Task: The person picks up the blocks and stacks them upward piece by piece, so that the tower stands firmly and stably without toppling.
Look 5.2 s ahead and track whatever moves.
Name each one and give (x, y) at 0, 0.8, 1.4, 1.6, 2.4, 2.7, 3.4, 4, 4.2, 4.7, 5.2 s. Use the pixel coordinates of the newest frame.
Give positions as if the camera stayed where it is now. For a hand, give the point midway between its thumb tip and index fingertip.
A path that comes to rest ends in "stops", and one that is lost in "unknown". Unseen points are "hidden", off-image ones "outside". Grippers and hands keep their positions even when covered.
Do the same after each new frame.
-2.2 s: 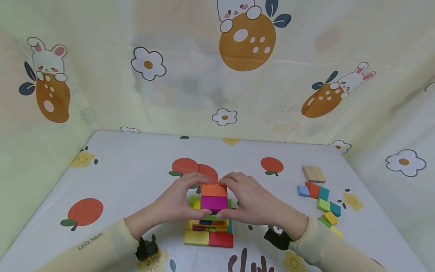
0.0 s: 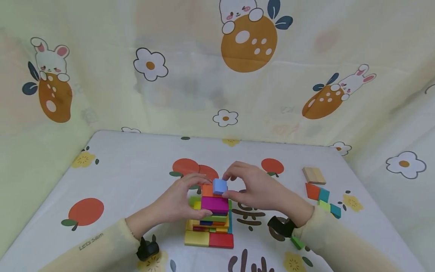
light blue cube: (220, 187) (210, 189) stops
lime green cube: (324, 206) (324, 206) (324, 206) (324, 206) (323, 206) (309, 206) (292, 210) (257, 186) (236, 187) (225, 188) (222, 189)
right hand: (233, 188) (221, 190) (223, 186) (239, 179) (328, 206) (314, 206) (300, 211) (267, 189) (248, 189) (236, 190) (233, 190)

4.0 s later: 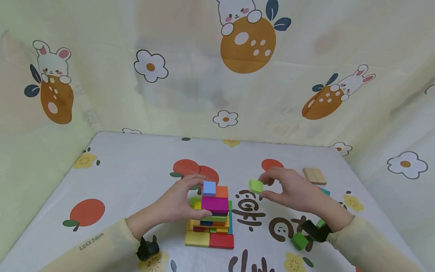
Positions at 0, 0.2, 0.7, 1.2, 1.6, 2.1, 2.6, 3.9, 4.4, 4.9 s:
lime green cube: (256, 187) (235, 187) (224, 188) stops
bright green cube: (300, 241) (300, 241) (300, 241) (300, 241) (300, 241) (300, 241) (300, 241) (280, 228) (229, 206) (210, 202)
right hand: (266, 189) (247, 189) (235, 190) (233, 190) (234, 189) (283, 195) (303, 236) (287, 228) (242, 206) (223, 204)

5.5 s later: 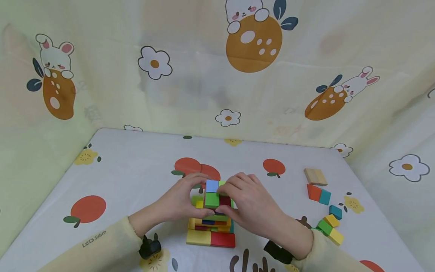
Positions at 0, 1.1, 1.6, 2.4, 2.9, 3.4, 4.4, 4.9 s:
dark green cube: (317, 236) (317, 236) (314, 236) (292, 241) (264, 210) (232, 202) (225, 201) (225, 201)
right hand: (225, 202) (298, 212) (317, 236) (298, 241) (274, 211) (244, 203) (236, 193) (235, 195)

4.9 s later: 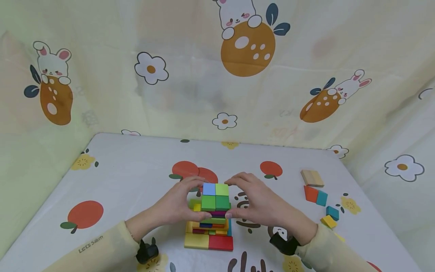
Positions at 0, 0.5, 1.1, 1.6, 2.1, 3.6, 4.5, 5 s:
golden yellow cube: (329, 221) (329, 221) (329, 221) (323, 220) (290, 191) (209, 186) stops
right hand: (231, 197) (270, 184) (330, 215) (328, 219) (297, 195) (221, 187) (245, 178) (321, 198)

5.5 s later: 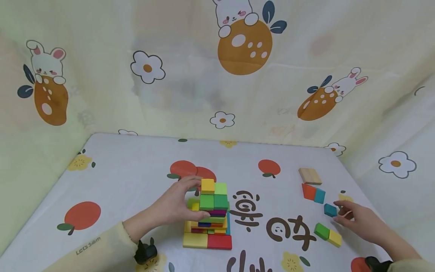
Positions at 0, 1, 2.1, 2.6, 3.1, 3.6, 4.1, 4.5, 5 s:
teal cube: (330, 210) (292, 192) (220, 187) stops
bright green cube: (322, 231) (322, 231) (322, 231) (322, 231) (322, 231) (322, 231) (317, 229) (289, 236) (288, 236)
right hand: (336, 209) (299, 194) (231, 187) (230, 187) (249, 181) (314, 212) (319, 229) (294, 235) (294, 236)

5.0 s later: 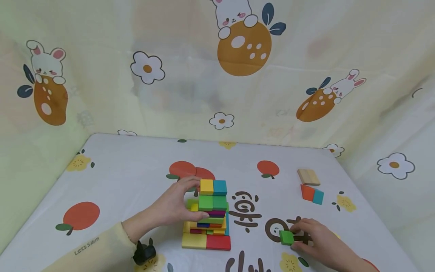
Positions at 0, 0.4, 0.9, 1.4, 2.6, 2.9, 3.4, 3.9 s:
bright green cube: (287, 237) (283, 235) (244, 199) (207, 201) stops
right hand: (293, 237) (290, 233) (255, 200) (222, 203) (212, 194) (213, 194) (211, 193) (208, 193)

